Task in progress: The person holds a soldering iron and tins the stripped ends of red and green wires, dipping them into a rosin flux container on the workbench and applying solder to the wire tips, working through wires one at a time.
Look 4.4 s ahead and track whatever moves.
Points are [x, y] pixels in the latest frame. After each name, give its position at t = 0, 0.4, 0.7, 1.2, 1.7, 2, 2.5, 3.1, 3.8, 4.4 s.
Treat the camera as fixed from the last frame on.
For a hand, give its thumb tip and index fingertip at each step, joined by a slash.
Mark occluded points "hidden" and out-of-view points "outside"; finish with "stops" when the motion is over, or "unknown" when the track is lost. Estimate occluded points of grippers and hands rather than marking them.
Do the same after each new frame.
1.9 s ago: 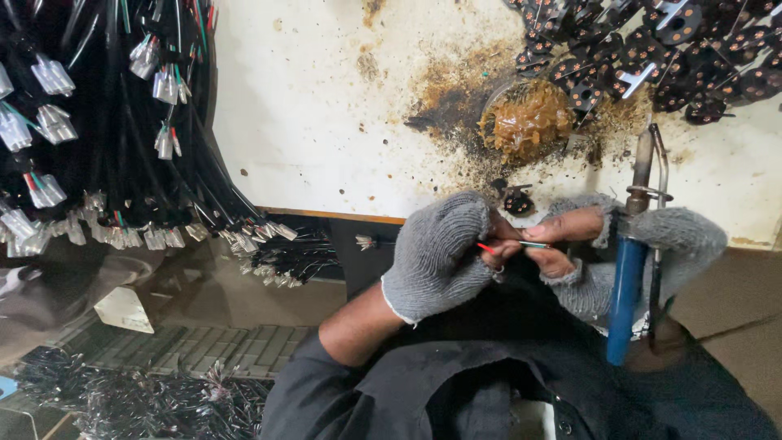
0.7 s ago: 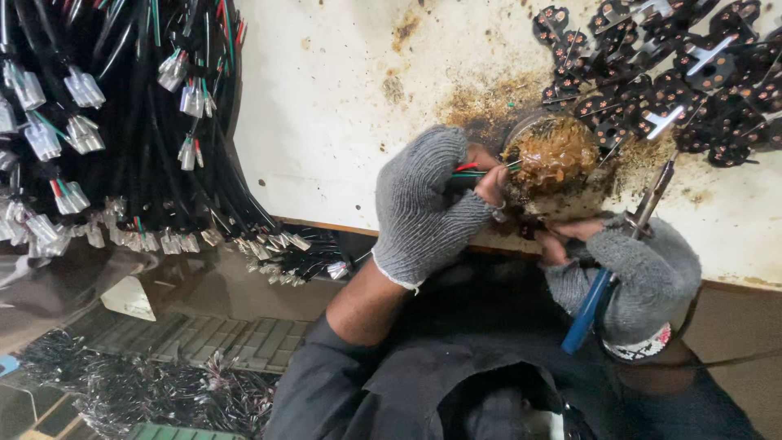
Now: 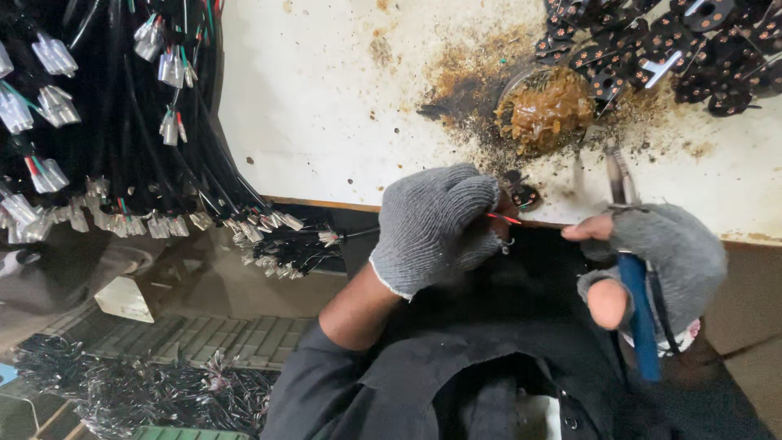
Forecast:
blue-handled soldering iron: [631, 259] [601, 286] [594, 282] [581, 283] [588, 280] [594, 283] [584, 282] [630, 238] [684, 216] [624, 221]
black cable with red and green wires: [491, 215] [500, 215] [503, 212] [505, 217] [505, 214] [508, 215] [506, 213] [507, 210] [507, 209] [503, 223]
left hand: [503, 229]/[499, 215] [508, 231]/[501, 201] [513, 223]/[504, 204] [511, 229]/[501, 205] [514, 225]/[503, 205] [515, 227]/[505, 202] [515, 227]/[502, 203] [517, 222]/[504, 199] [517, 218]/[503, 198] [501, 238]/[496, 215]
right hand: [558, 271]/[576, 219] [564, 288]/[580, 261] [564, 280]/[574, 257] [558, 282]/[555, 266] [563, 278]/[564, 258] [563, 280]/[567, 261] [559, 282]/[561, 265] [578, 224]/[586, 233] [571, 207]/[586, 192] [552, 223]/[590, 199]

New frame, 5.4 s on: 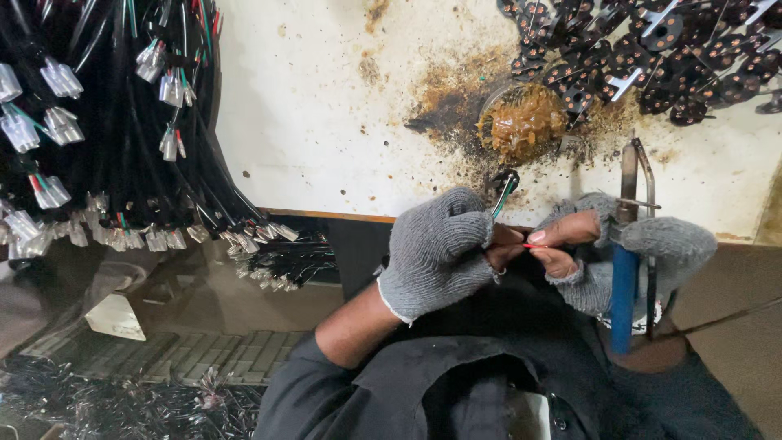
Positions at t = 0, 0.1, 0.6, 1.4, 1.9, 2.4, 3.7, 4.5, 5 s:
blue-handled soldering iron: [627, 247] [628, 246] [637, 222] [638, 222] [631, 233] [624, 244] [565, 233] [563, 235] [578, 257]
black cable with red and green wires: [494, 237] [494, 237] [448, 159] [458, 159] [459, 232] [507, 261] [484, 208] stops
round black contact disc: [506, 181] [506, 180] [437, 85] [446, 90] [472, 167] [534, 229] [495, 199] [495, 196] [501, 203]
left hand: [512, 257]/[501, 244] [516, 258]/[500, 245] [475, 160]/[456, 163] [486, 159]/[465, 163] [485, 240]/[465, 238] [509, 307]/[496, 289] [489, 231]/[478, 215] [483, 228]/[476, 208] [492, 221]/[484, 200]
right hand: [511, 243]/[534, 265] [514, 248]/[531, 271] [559, 208]/[608, 204] [559, 200]/[594, 204] [537, 209]/[561, 184] [549, 248]/[554, 221] [514, 231]/[523, 208] [525, 233]/[516, 201] [525, 269]/[540, 225]

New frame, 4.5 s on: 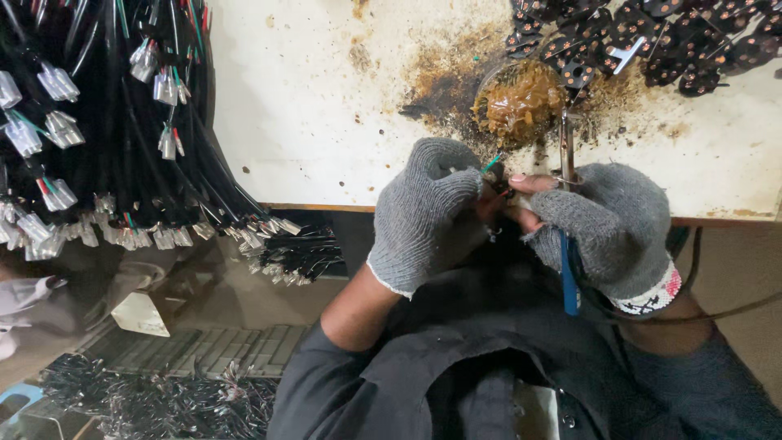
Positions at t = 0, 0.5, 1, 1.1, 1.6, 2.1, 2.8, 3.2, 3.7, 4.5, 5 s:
blue-handled soldering iron: [568, 218] [585, 240] [576, 272] [566, 267] [570, 268] [580, 269] [578, 273] [585, 269] [586, 270] [621, 225] [623, 196]
left hand: [486, 214]/[477, 194] [495, 206]/[486, 185] [498, 210]/[486, 187] [497, 212]/[488, 186] [502, 206]/[494, 182] [500, 205]/[492, 185] [502, 211]/[496, 185] [499, 216]/[493, 184] [501, 211]/[495, 184] [502, 203]/[491, 182] [499, 208]/[493, 184]
right hand: [529, 217]/[518, 185] [530, 254]/[545, 208] [544, 263]/[544, 243] [547, 263]/[544, 247] [541, 256]/[542, 245] [548, 263]/[555, 245] [556, 259]/[547, 242] [558, 261]/[553, 237] [554, 263]/[556, 241] [624, 265]/[565, 230] [534, 183]/[578, 159]

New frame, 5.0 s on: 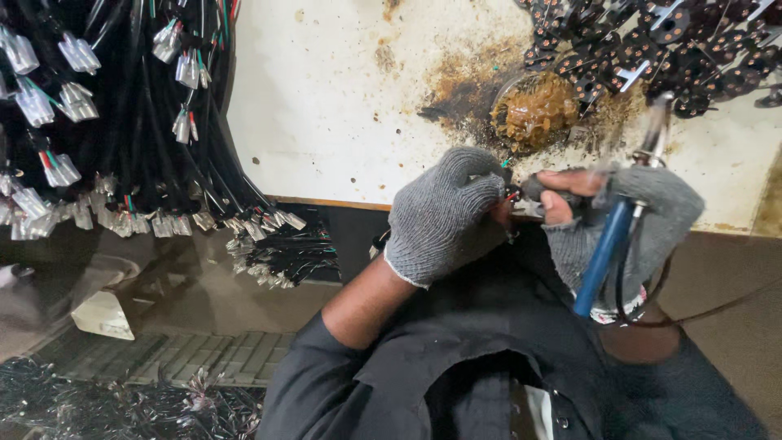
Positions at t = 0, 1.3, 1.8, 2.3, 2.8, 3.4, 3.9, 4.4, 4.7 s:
blue-handled soldering iron: [624, 205] [609, 194] [633, 210] [630, 210] [595, 229] [573, 224] [574, 223] [574, 228] [578, 228]
black cable with red and green wires: [503, 193] [484, 204] [465, 173] [469, 171] [493, 229] [496, 213] [498, 214] [504, 214] [506, 212]
round black contact disc: [512, 193] [515, 197] [505, 177] [505, 173] [506, 238] [510, 205] stops
left hand: [504, 214]/[501, 189] [508, 203]/[496, 195] [497, 166]/[479, 166] [496, 160]/[482, 162] [506, 235]/[505, 224] [502, 223]/[486, 214] [503, 227]/[492, 212] [504, 237]/[500, 212] [507, 237]/[499, 213]
right hand: [540, 191]/[584, 170] [526, 195]/[550, 186] [543, 203]/[552, 196] [544, 201]/[581, 187] [528, 234]/[520, 212] [522, 218]/[538, 212] [518, 221]/[533, 213] [520, 226]/[529, 208] [526, 225]/[535, 209]

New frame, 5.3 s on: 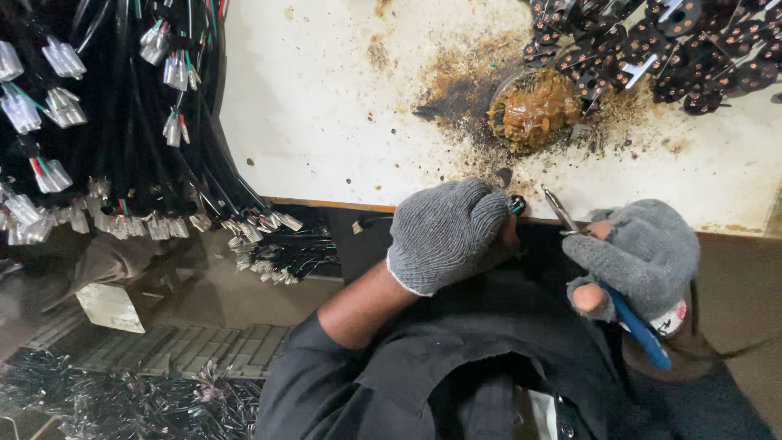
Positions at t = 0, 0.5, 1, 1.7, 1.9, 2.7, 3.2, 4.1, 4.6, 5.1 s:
blue-handled soldering iron: [602, 279] [596, 284] [590, 282] [608, 281] [671, 243] [650, 208] [635, 195] [579, 196] [607, 208] [609, 224]
black cable with red and green wires: [508, 211] [509, 212] [511, 211] [510, 209] [508, 208] [508, 204] [508, 201] [497, 184] [491, 194] [505, 209]
round black contact disc: [517, 204] [516, 205] [518, 204] [518, 205] [516, 204] [519, 199] [517, 196] [508, 172] [520, 178] [528, 207]
round black contact disc: hidden hidden hidden hidden hidden [581, 177] [565, 192] [554, 187] [548, 183] [548, 189]
left hand: [516, 229]/[503, 210] [509, 225]/[501, 208] [509, 234]/[506, 207] [514, 231]/[506, 207] [514, 222]/[498, 212] [510, 213]/[496, 207] [510, 208]/[497, 199] [506, 185]/[493, 179] [509, 192]/[497, 182] [511, 214]/[494, 200]
right hand: [561, 283]/[571, 242] [562, 262]/[551, 252] [551, 275]/[552, 253] [563, 277]/[579, 261] [633, 243]/[644, 222] [604, 166]/[620, 162] [573, 198]/[588, 182] [554, 195]/[555, 177] [541, 194]/[563, 177] [527, 225]/[542, 190]

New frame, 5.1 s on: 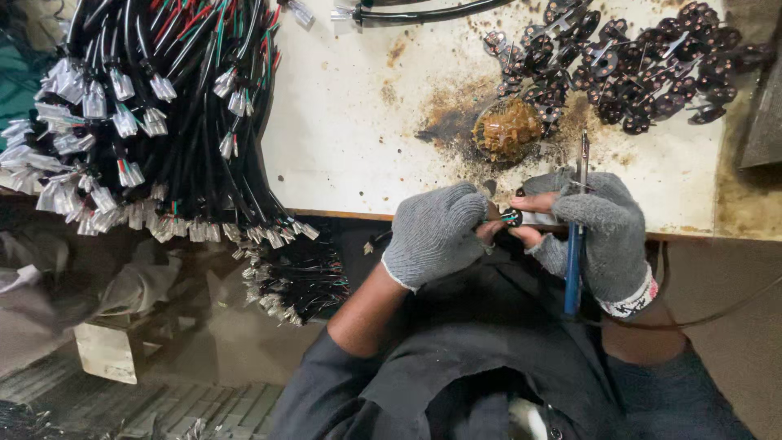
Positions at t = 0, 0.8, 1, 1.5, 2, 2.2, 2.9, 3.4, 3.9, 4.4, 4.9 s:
blue-handled soldering iron: [577, 225] [573, 225] [585, 221] [583, 221] [559, 223] [553, 224] [580, 239] [576, 291] [571, 288] [573, 282] [582, 272]
black cable with red and green wires: [492, 220] [469, 209] [459, 190] [464, 185] [485, 218] [487, 217] [489, 218] [493, 219] stops
round black contact disc: [512, 218] [489, 193] [486, 188] [489, 187] [496, 207] [497, 212] [499, 214] stops
left hand: [499, 228]/[484, 215] [486, 201]/[468, 203] [479, 181]/[462, 186] [484, 176]/[469, 179] [488, 230]/[479, 215] [492, 225]/[476, 221] [494, 229]/[479, 216] [496, 230]/[482, 217] [494, 235]/[485, 216] stops
right hand: [511, 231]/[520, 199] [511, 218]/[531, 210] [521, 217]/[534, 201] [515, 212]/[549, 215] [503, 218]/[532, 218] [511, 220]/[530, 215] [529, 246]/[544, 227] [544, 281]/[543, 266] [537, 279]/[537, 264] [539, 277]/[547, 262] [543, 265]/[556, 246]

